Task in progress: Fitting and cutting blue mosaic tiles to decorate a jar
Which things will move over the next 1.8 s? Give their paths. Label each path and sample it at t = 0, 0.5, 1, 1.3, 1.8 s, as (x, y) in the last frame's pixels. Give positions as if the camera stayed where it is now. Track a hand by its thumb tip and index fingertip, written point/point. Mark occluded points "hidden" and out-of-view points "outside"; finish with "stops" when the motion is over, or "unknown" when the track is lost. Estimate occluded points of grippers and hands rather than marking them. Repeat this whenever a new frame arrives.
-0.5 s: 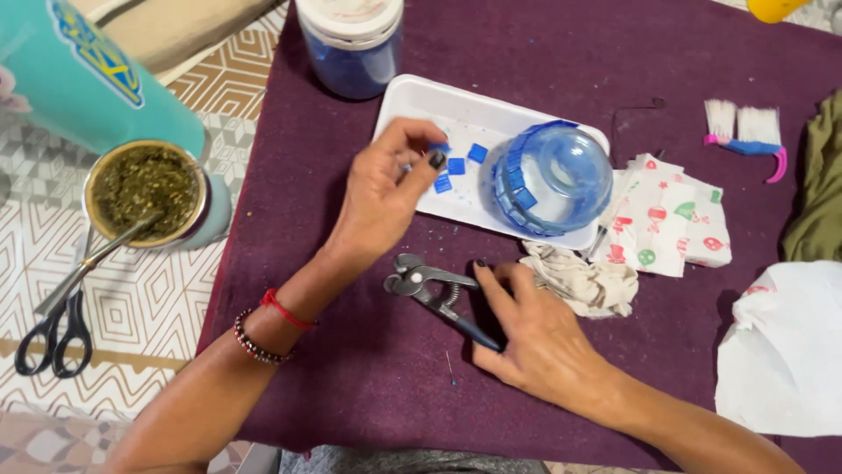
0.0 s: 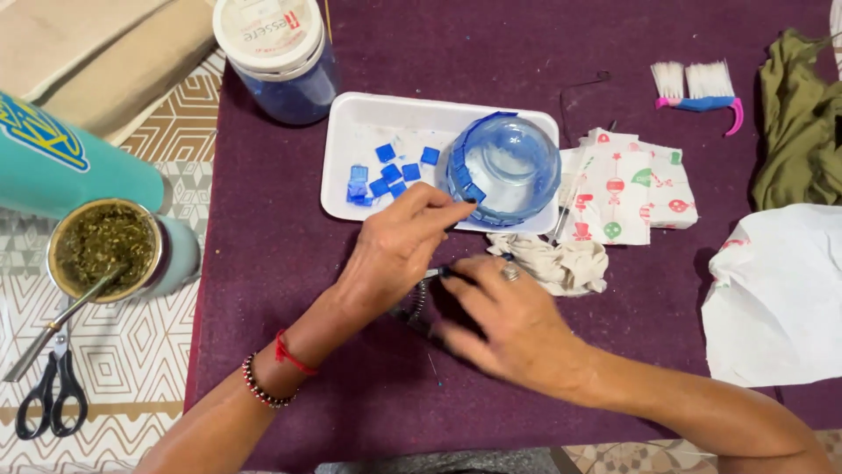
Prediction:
small blue mosaic tile piece: (471, 200) (488, 218) (490, 206) (490, 206) (503, 212)
left hand: (439, 221)/(471, 204) (477, 225)/(474, 188) (447, 211)/(452, 162) (450, 214)/(454, 160) (453, 215)/(462, 170)
right hand: (435, 325)/(445, 281) (492, 228)/(494, 216) (501, 207)/(499, 201) (505, 203)/(501, 196) (502, 212)/(504, 198)

